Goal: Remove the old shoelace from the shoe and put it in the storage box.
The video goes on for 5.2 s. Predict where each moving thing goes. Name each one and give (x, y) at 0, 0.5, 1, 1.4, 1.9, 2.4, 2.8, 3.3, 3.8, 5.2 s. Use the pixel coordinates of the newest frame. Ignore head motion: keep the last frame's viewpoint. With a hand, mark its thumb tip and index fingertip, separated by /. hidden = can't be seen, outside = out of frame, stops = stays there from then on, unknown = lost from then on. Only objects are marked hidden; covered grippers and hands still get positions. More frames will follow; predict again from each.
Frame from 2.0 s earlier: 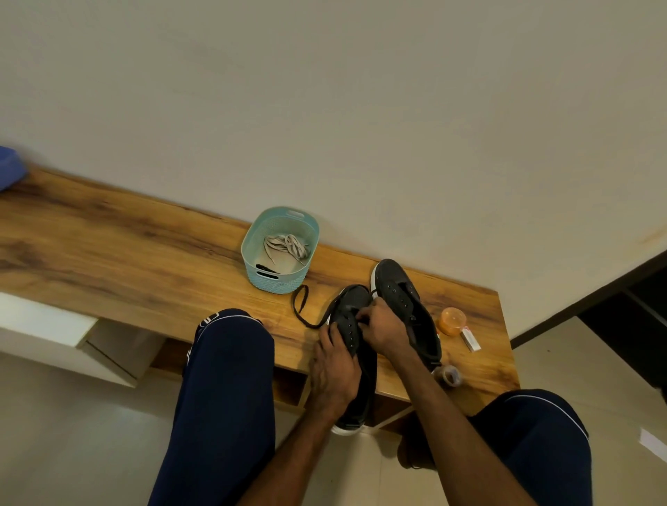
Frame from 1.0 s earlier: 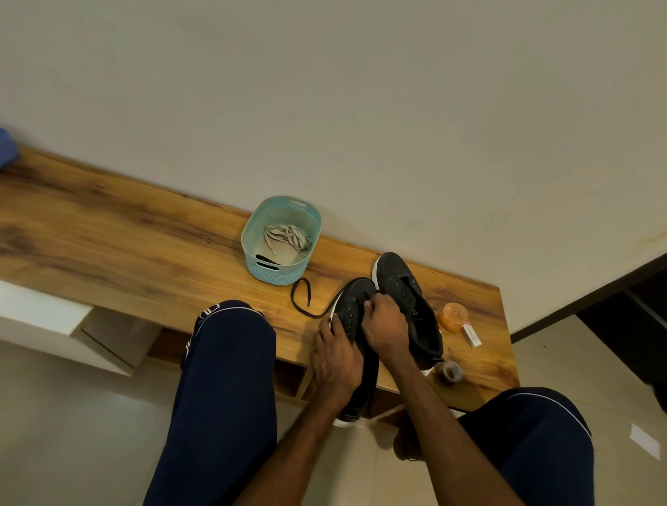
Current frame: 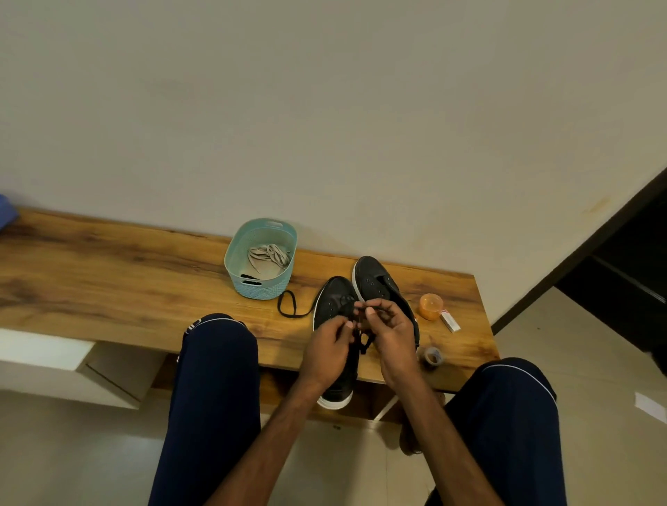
black shoelace: (357, 323) (353, 338) (356, 349) (359, 355) (363, 362) (377, 336) (372, 349) (368, 353) (376, 346) (375, 344)
left hand: (347, 320)/(357, 327) (345, 328)/(347, 327) (349, 342)/(361, 325) (361, 341)/(369, 328) (371, 354)/(376, 330) (381, 375)/(379, 380) (368, 355)/(374, 346) (357, 330)/(355, 328) (359, 343)/(367, 347) (366, 329)/(374, 330)
right hand: (368, 314)/(365, 307) (356, 335)/(348, 345) (358, 330)/(337, 344) (358, 338)/(342, 363) (360, 340)/(341, 371) (382, 321)/(366, 309) (378, 336)/(361, 331) (373, 342)/(356, 349) (400, 309)/(351, 332) (374, 338)/(359, 352)

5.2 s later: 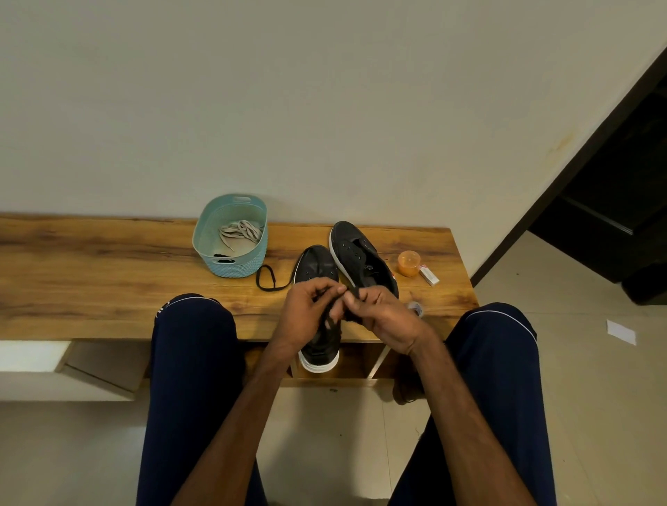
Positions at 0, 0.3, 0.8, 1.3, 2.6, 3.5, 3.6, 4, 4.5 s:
black shoelace: (349, 303) (360, 291) (357, 293) (352, 293) (358, 282) (347, 290) (347, 290) (362, 293) (347, 317)
left hand: (339, 290)/(347, 289) (340, 305)/(337, 297) (360, 299)/(342, 281) (343, 295)/(336, 292) (344, 310)/(341, 305) (344, 283)/(359, 300) (342, 284)/(355, 300) (353, 313)/(353, 333) (328, 295)/(327, 309)
right hand: (346, 296)/(333, 312) (358, 285)/(340, 282) (357, 276)/(344, 263) (355, 278)/(337, 266) (374, 261)/(358, 247) (357, 274)/(350, 293) (357, 274)/(351, 291) (378, 262)/(365, 263) (341, 295)/(338, 323)

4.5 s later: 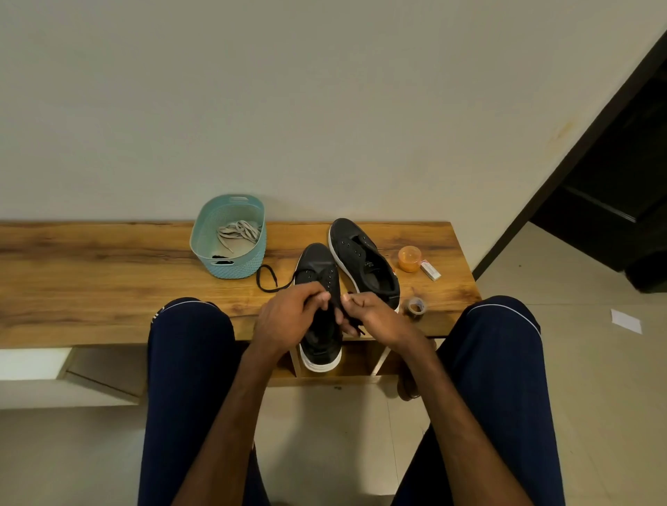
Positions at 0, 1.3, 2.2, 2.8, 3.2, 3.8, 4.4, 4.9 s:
black shoelace: (347, 315) (356, 288) (337, 319) (344, 306) (345, 310) (346, 312) (335, 308) (340, 298)
left hand: (327, 294)/(327, 308) (351, 304)/(345, 316) (333, 293)/(329, 299) (335, 318)/(350, 315) (333, 298)/(351, 313) (328, 304)/(338, 313) (327, 293)/(327, 290) (303, 290)/(296, 298)
right hand: (340, 294)/(339, 322) (370, 268)/(339, 298) (350, 289)/(326, 337) (350, 280)/(350, 301) (344, 285)/(345, 308) (350, 294)/(323, 304) (335, 294)/(320, 290) (350, 279)/(337, 280)

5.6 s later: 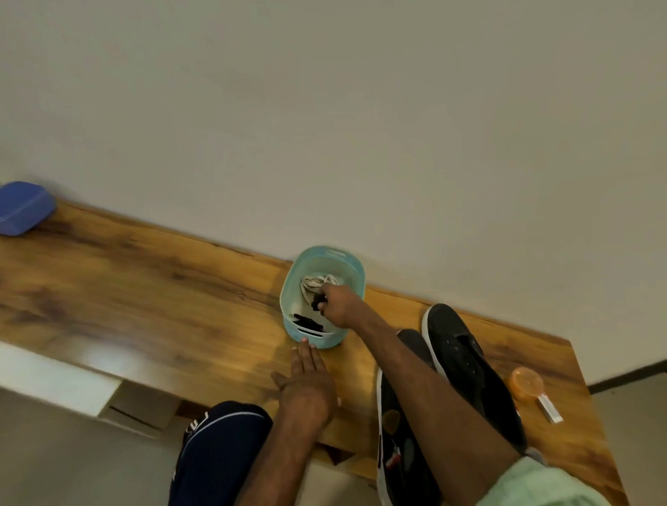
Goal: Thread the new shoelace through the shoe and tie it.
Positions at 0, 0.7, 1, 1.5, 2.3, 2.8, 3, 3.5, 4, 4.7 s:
black sneaker with white sole: (406, 426) (406, 426) (406, 426) (406, 426) (406, 426) (410, 421) (400, 404) (389, 382) stops
black sneaker with white sole: (471, 376) (471, 376) (471, 376) (471, 376) (471, 376) (471, 376) (464, 379) (467, 392) (482, 415) (485, 424)
black shoelace: (319, 303) (315, 323) stops
white shoelace: (329, 282) (329, 282) (329, 282) (326, 288) (411, 270) (447, 389) (447, 389) (430, 418) (511, 420) (510, 400)
left hand: (335, 398)/(308, 344) (333, 384)/(307, 339) (334, 378)/(306, 337) (335, 375)/(305, 335) (351, 381)/(318, 342) (404, 426)/(387, 416) (386, 402)/(372, 397) (376, 378)/(359, 370) (494, 443)/(491, 400) (507, 457)/(499, 443)
right hand: (322, 305)/(321, 298) (315, 320)/(317, 316) (323, 310)/(323, 307) (335, 297)/(335, 290) (416, 298)/(431, 276) (465, 415)/(471, 400) (471, 410)/(474, 397) (452, 444)/(454, 423) (531, 446)/(528, 432) (523, 427)/(524, 413)

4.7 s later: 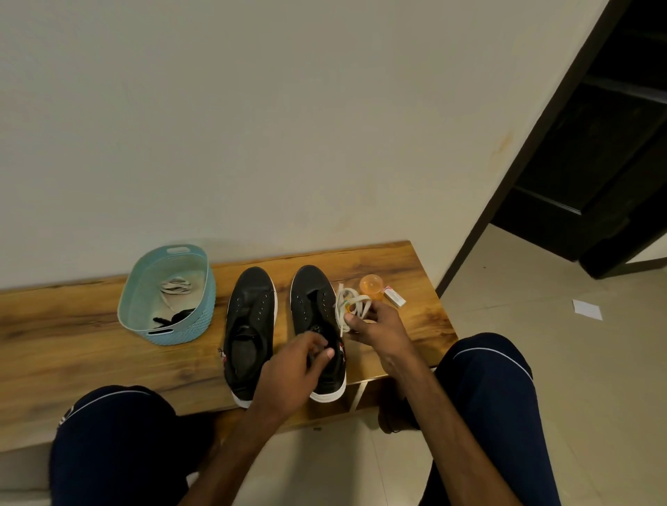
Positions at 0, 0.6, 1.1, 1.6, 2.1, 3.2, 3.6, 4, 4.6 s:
black sneaker with white sole: (317, 330) (317, 330) (317, 330) (317, 330) (316, 333) (325, 354) stops
white shoelace: (351, 306) (342, 311) (335, 309) (350, 321) (358, 323) (356, 335) (356, 331) (356, 333) (368, 335)
left hand: (328, 347)/(326, 340) (267, 311)/(278, 309) (248, 301)/(253, 293) (307, 275)/(307, 273) (311, 301)/(314, 294) (321, 318)/(319, 307) (308, 307)/(309, 304) (310, 311)/(293, 302) (289, 323)/(299, 320)
right hand: (345, 320)/(347, 310) (350, 314)/(357, 303) (370, 304)/(373, 291) (316, 284)/(315, 283) (335, 282)/(334, 285) (334, 311)/(336, 312) (324, 297)/(319, 296) (312, 306)/(310, 307) (302, 316)/(303, 319)

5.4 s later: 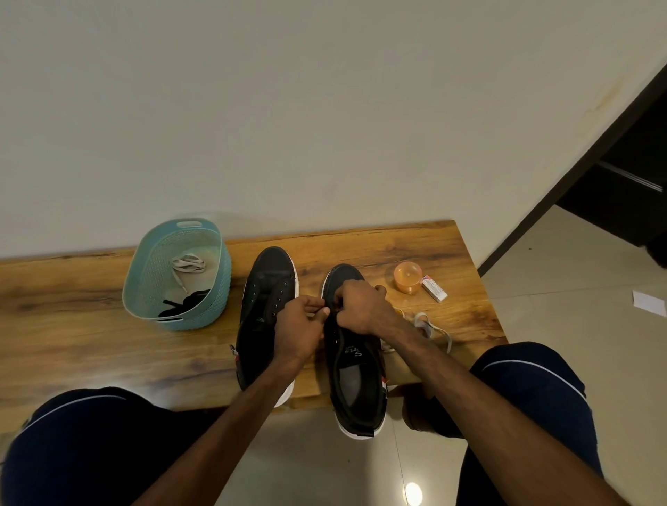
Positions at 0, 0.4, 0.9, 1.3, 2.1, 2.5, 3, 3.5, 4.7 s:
white shoelace: (413, 333) (412, 334) (391, 338) (392, 341) (392, 341) (392, 338) (344, 309) (311, 314) (318, 317)
left hand: (325, 309)/(323, 302) (321, 306)/(322, 308) (259, 272)/(267, 272) (322, 296)/(316, 294) (316, 299)/(309, 296) (330, 301)/(325, 309) (291, 292)/(298, 304) (250, 273)/(253, 280) (315, 308)/(311, 313)
right hand: (341, 314)/(340, 310) (336, 304)/(336, 313) (324, 313)/(331, 307) (326, 314)/(332, 305) (333, 318)/(332, 305) (353, 310)/(363, 298) (359, 321)/(359, 294) (353, 311)/(362, 308) (349, 299)/(355, 315)

